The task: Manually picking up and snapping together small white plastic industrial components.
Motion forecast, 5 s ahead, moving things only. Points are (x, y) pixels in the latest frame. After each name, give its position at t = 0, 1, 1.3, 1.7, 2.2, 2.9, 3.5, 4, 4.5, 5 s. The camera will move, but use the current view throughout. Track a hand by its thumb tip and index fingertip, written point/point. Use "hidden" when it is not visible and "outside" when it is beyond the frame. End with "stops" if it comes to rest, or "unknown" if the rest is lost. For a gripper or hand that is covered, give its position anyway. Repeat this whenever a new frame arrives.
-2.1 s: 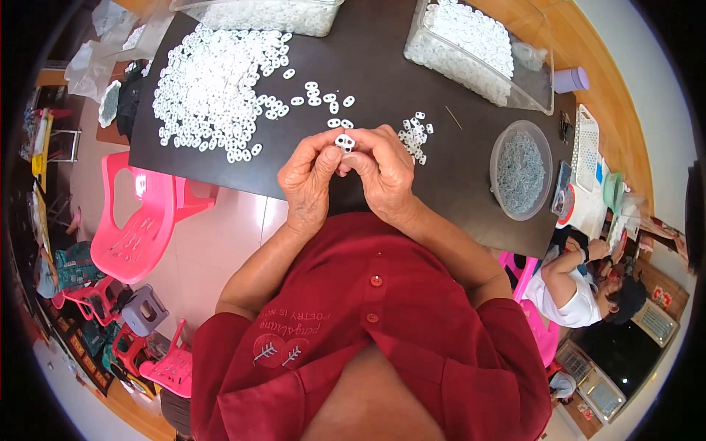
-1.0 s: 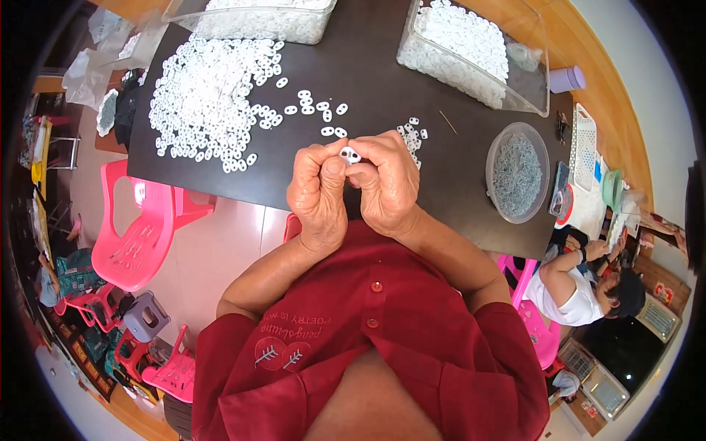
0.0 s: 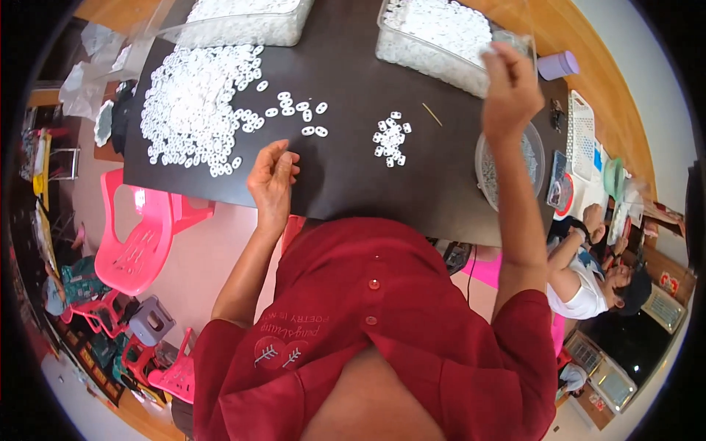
small white plastic insert: hidden hidden hidden hidden hidden (353, 166) (355, 168) (369, 155) (350, 152) (337, 154)
left hand: (287, 154)/(287, 142) (363, 145)/(368, 135) (369, 141)/(368, 136) (354, 141)/(356, 133) (350, 151)/(349, 150) (351, 165)/(352, 163) (353, 166)/(353, 164) (365, 154)/(367, 151) (348, 154)/(352, 151) (339, 155)/(340, 152)
right hand: (490, 57)/(493, 47) (500, 161)/(500, 155) (504, 173)/(505, 169) (492, 170)/(492, 164) (492, 164)/(493, 156) (488, 161)/(489, 155) (478, 155)/(479, 154) (464, 150)/(467, 142) (368, 159)/(366, 147) unknown

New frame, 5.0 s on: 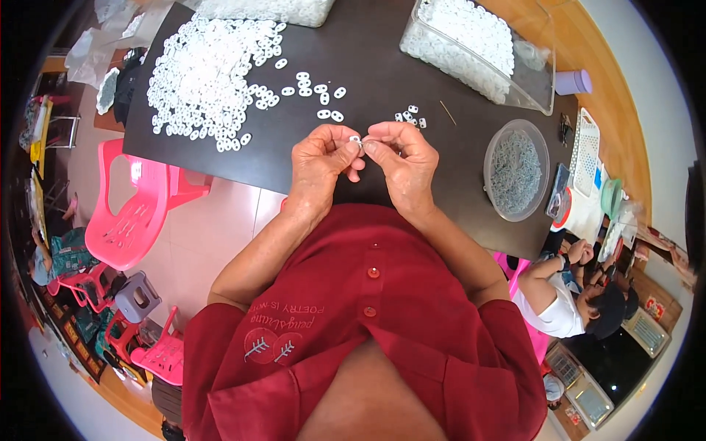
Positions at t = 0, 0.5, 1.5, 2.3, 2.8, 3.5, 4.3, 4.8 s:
white oval two-hole plastic shell: (336, 116) (336, 116) (336, 116) (336, 116) (336, 116) (338, 114) (342, 136) (343, 139)
small white plastic insert: (355, 140) (351, 140) (350, 142) (343, 145) (340, 147) (314, 139) (326, 130) (327, 129)
tiny metal spring: (366, 144) (357, 143) (355, 143) (350, 146) (339, 142) (322, 138) (332, 132) (334, 127)

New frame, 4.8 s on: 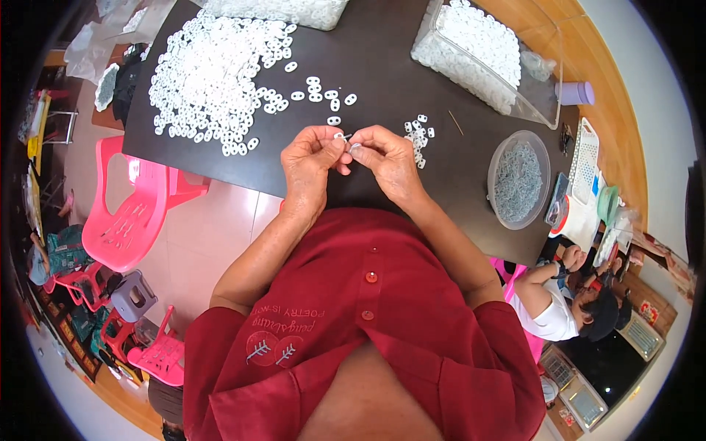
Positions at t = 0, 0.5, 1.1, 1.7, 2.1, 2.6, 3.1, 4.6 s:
small white plastic insert: (339, 137) (343, 138) (346, 146) (348, 146) stops
left hand: (339, 137)/(340, 134) (343, 138)/(347, 133) (347, 146)/(351, 143) (349, 148)/(352, 142) (349, 148)/(352, 136) (347, 142)/(350, 130) (345, 137)/(348, 132) (341, 141)/(347, 131)
right hand: (352, 151)/(350, 143) (362, 140)/(356, 132) (366, 138)/(359, 128) (365, 140)/(361, 133) (366, 142)/(359, 135) (361, 147)/(354, 134) (356, 151)/(357, 131) (349, 156)/(358, 132)

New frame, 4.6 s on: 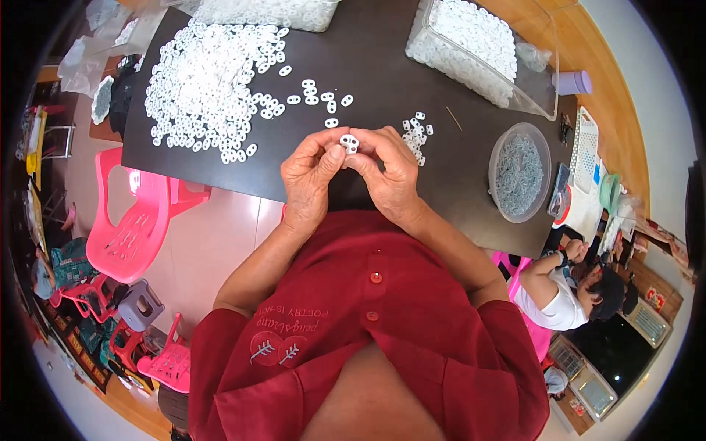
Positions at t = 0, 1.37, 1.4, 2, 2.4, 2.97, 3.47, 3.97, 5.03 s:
white oval two-hole plastic shell: (349, 141) (340, 143) (340, 143) (348, 135) (442, 91) hidden hidden hidden hidden
small white plastic insert: (420, 116) (420, 116) (420, 116) (420, 116) (420, 116) (420, 115) (404, 123) (372, 142) (379, 153)
left hand: (339, 144)/(345, 133) (328, 149)/(334, 138) (328, 147)/(334, 138) (333, 133)/(341, 135) (323, 142)/(322, 124) (330, 141)/(332, 133) (371, 135)/(373, 130) (372, 134)/(371, 139) (378, 154)/(380, 151)
right hand: (348, 159)/(356, 134) (340, 153)/(347, 133) (340, 152)/(347, 133) (347, 144)/(353, 129) (450, 98)/(456, 88) (434, 117)/(427, 112) (406, 125)/(410, 125) (397, 149)/(397, 145) (498, 170)/(500, 167)

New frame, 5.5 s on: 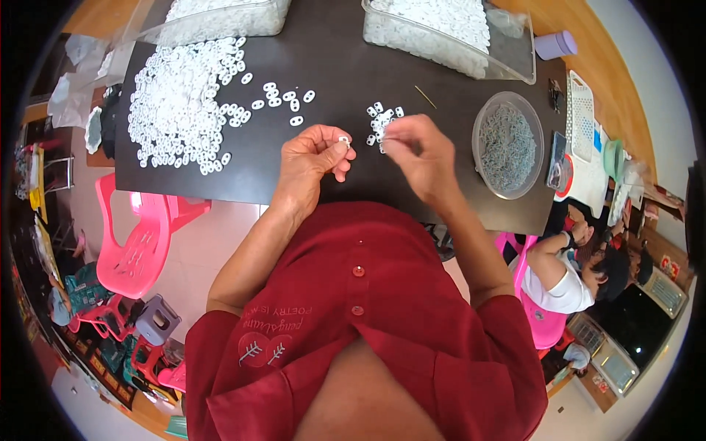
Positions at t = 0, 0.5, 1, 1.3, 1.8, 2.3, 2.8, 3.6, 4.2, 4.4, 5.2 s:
white oval two-hole plastic shell: (296, 120) (296, 120) (296, 120) (296, 120) (296, 120) (296, 120) (297, 118) (311, 141) (324, 140) (321, 140) (313, 143)
small white plastic insert: (344, 140) (337, 143) (337, 146) (332, 149) (323, 150) (306, 155) (304, 149) (301, 139) (306, 133) (306, 135) (301, 129)
tiny metal spring: hidden (342, 146) (340, 151) (335, 153) (325, 155) hidden hidden (304, 138) (309, 132) (309, 134) (305, 126)
left hand: (344, 142)/(347, 141) (335, 145)/(338, 145) (335, 148)/(338, 148) (334, 149)/(336, 151) (321, 153)/(325, 151) (305, 159)/(308, 157) unknown
right hand: (387, 142)/(391, 131) (349, 147)/(351, 134) (347, 150)/(348, 138) (339, 150)/(338, 142) (330, 148)/(329, 141) (316, 151)/(312, 145) (308, 126)/(303, 118) (319, 143)/(315, 131) (329, 137)/(324, 132) (326, 138)/(321, 131) (322, 146)/(318, 136)

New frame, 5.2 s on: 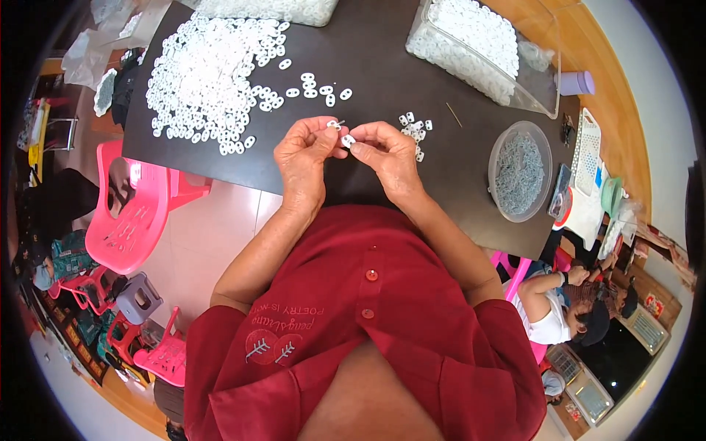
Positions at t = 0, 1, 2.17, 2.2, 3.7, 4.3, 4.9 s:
small white plastic insert: (333, 125) (340, 139) (342, 142) (342, 141) (347, 146) (343, 147) (341, 147)
tiny metal spring: (341, 122) (348, 137) hidden hidden hidden hidden hidden
left hand: (331, 124)/(334, 123) (340, 140)/(344, 134) (342, 144)/(346, 134) (342, 144)/(345, 134) (339, 139)/(344, 128) (336, 139)/(341, 128) (327, 140)/(336, 131)
right hand: (353, 145)/(351, 135) (362, 137)/(361, 124) (356, 144)/(352, 131) (356, 144)/(352, 132) (347, 148)/(351, 129) (344, 150)/(346, 133) (335, 152)/(346, 128)

